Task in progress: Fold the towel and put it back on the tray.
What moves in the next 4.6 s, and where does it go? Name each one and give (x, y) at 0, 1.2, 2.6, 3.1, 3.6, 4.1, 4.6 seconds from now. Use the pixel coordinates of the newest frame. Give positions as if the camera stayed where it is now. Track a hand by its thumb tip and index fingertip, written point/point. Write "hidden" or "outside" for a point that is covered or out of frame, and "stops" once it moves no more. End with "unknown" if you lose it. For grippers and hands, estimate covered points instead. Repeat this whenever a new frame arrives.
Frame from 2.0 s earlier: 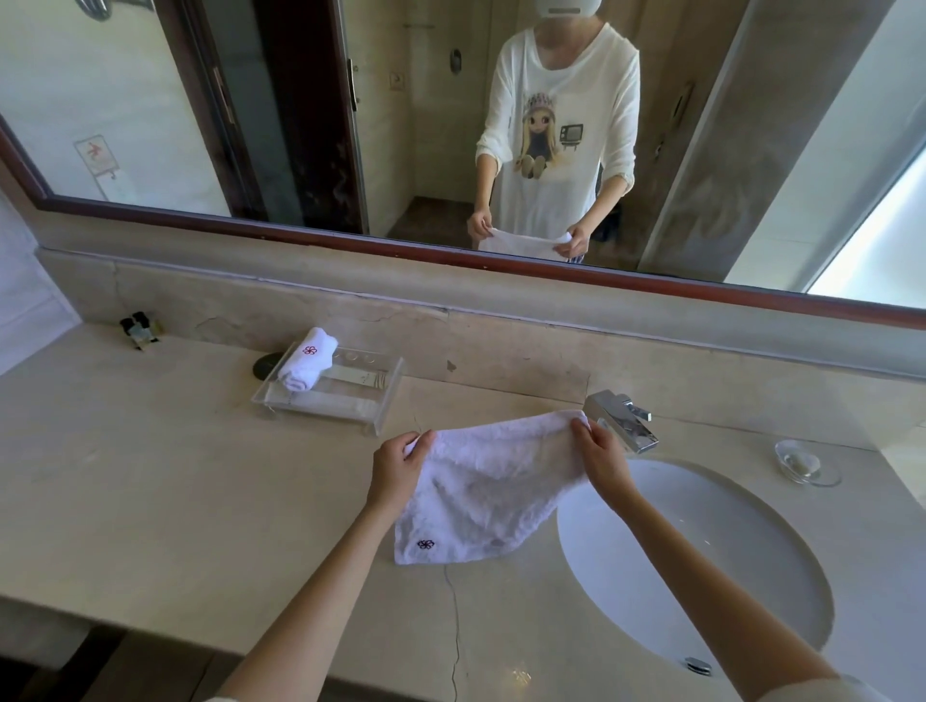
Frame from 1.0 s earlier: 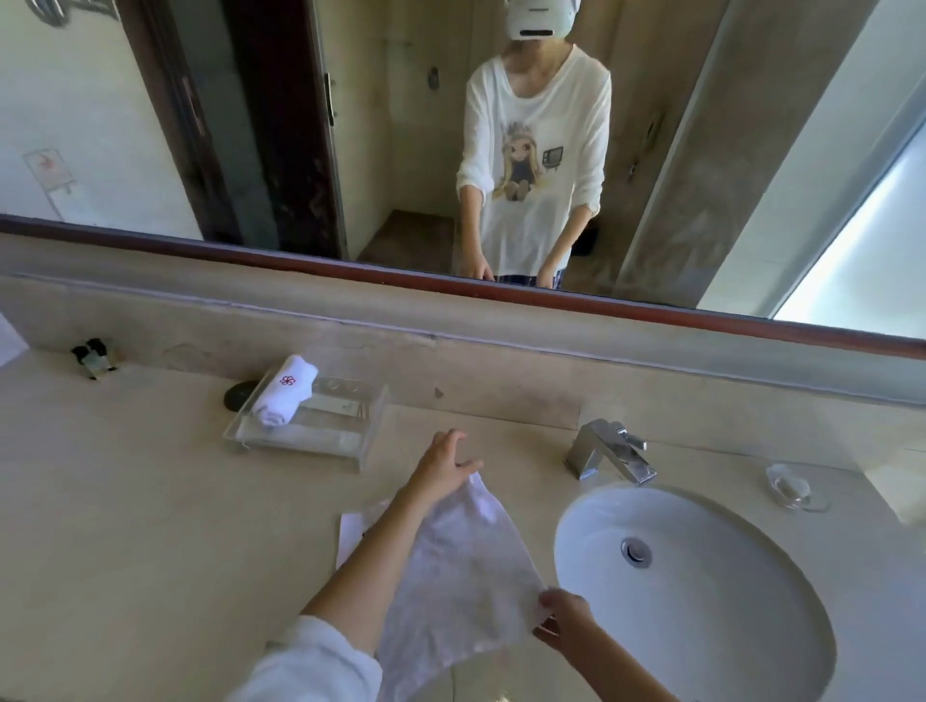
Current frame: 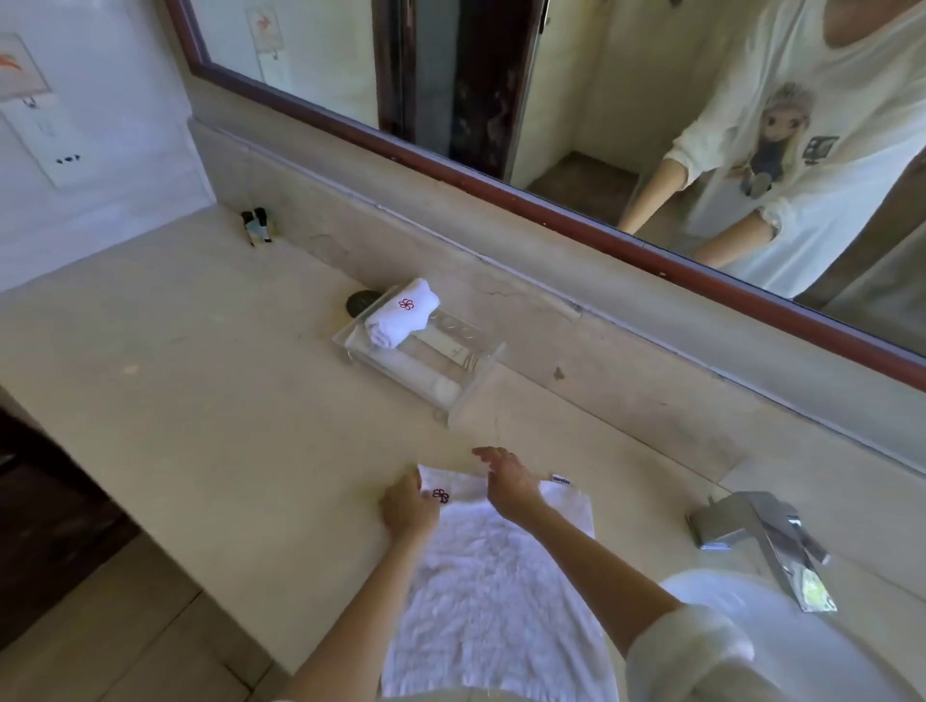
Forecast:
white hand towel with red flower logo: (492, 593) (546, 477) (492, 591) (480, 600) (481, 601) (482, 603) (481, 592)
left hand: (421, 496)/(415, 489) (563, 387)/(553, 402) (494, 452)/(494, 444) (438, 550)/(430, 543) (388, 537)/(367, 520) (396, 582)/(397, 554) outside
right hand: (499, 477)/(479, 456) (625, 417)/(602, 420) (544, 475)/(550, 462) (512, 597)/(538, 593) (646, 622)/(644, 618) (603, 639)/(629, 631) (601, 641)/(625, 629)

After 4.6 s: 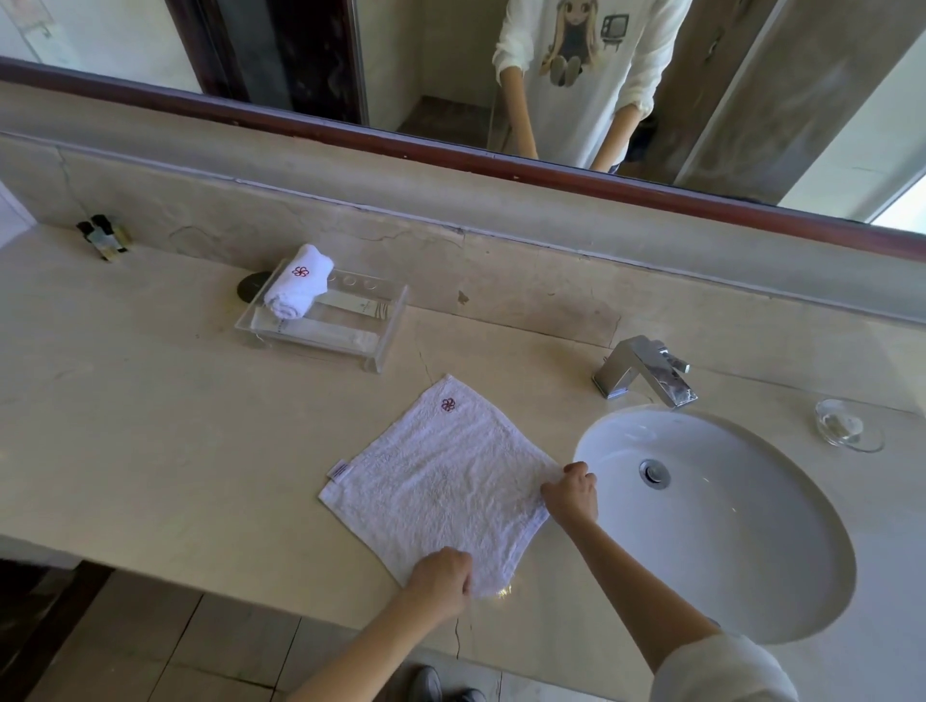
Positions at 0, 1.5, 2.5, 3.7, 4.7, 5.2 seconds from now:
white hand towel with red flower logo: (449, 492) (441, 504) (455, 506) (457, 509) (455, 468) (453, 458)
left hand: (458, 577)/(462, 574) (362, 483)/(359, 476) (468, 473)/(469, 478) (412, 625)/(429, 577) (431, 533)/(421, 533) (430, 486)/(423, 493)
right hand: (552, 490)/(567, 476) (480, 501)/(473, 491) (485, 486)/(492, 484) (504, 608)/(493, 578) (497, 531)/(493, 534) (506, 494)/(495, 490)

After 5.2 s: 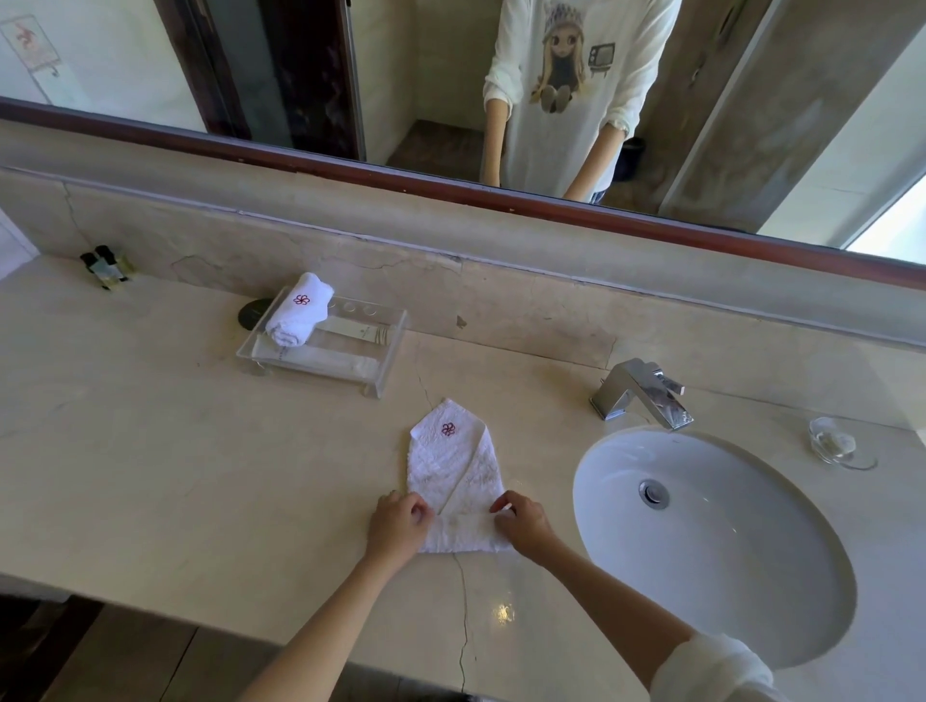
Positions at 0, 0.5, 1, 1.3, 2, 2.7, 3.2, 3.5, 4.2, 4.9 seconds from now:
white hand towel with red flower logo: (454, 483) (458, 489) (462, 506) (461, 506) (455, 501) (455, 495) (456, 496) (455, 491) (454, 461) (457, 436)
left hand: (432, 512)/(426, 520) (466, 536)/(441, 549) (449, 509)/(446, 510) (440, 512)/(435, 494) (469, 562)/(454, 546) (447, 522)/(445, 512) (461, 532)/(449, 524) (449, 560)/(450, 545) (446, 517)/(451, 506) (444, 451)/(443, 438)
right hand: (507, 519)/(496, 514) (521, 511)/(501, 520) (498, 552)/(501, 550) (499, 550)/(495, 545) (491, 569)/(496, 568) (477, 532)/(486, 543) (482, 525)/(493, 522) (501, 591)/(488, 564) (481, 539)/(473, 501) (485, 459)/(481, 431)

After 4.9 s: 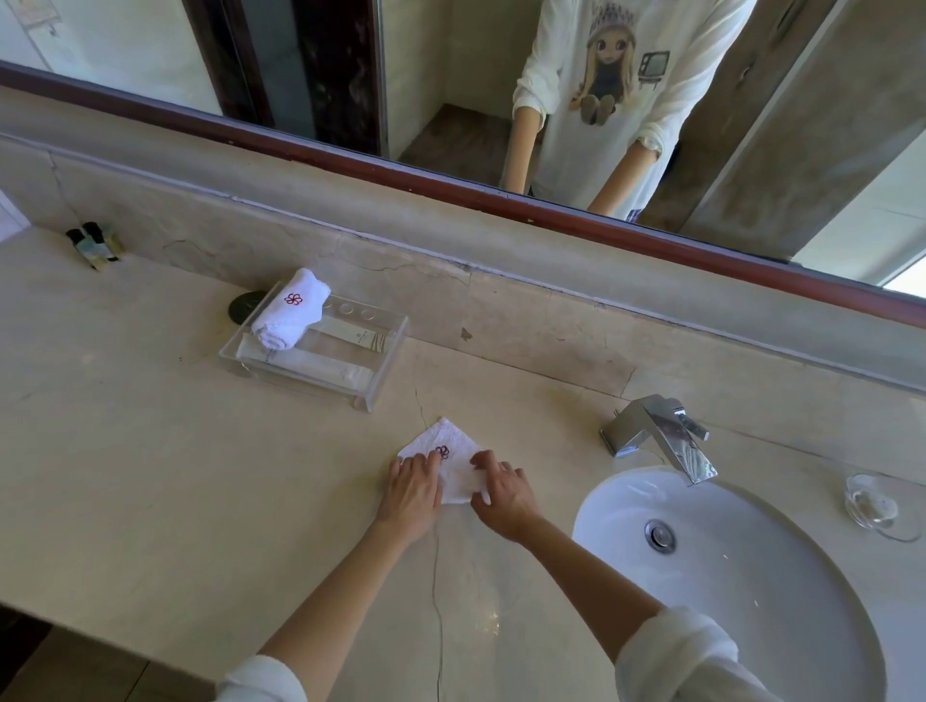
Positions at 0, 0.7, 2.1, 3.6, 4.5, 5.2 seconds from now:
white hand towel with red flower logo: (449, 466) (462, 443) (427, 419) (331, 317) stops
left hand: (433, 482)/(434, 467) (450, 460)/(448, 427) (447, 418)/(422, 422) (326, 362)/(324, 318) (322, 379)/(320, 328) (321, 353)/(332, 317)
right hand: (477, 495)/(475, 462) (482, 457)/(480, 427) (471, 410)/(437, 423) (340, 313)/(353, 322) (331, 319)/(345, 316) (342, 353)/(342, 329)

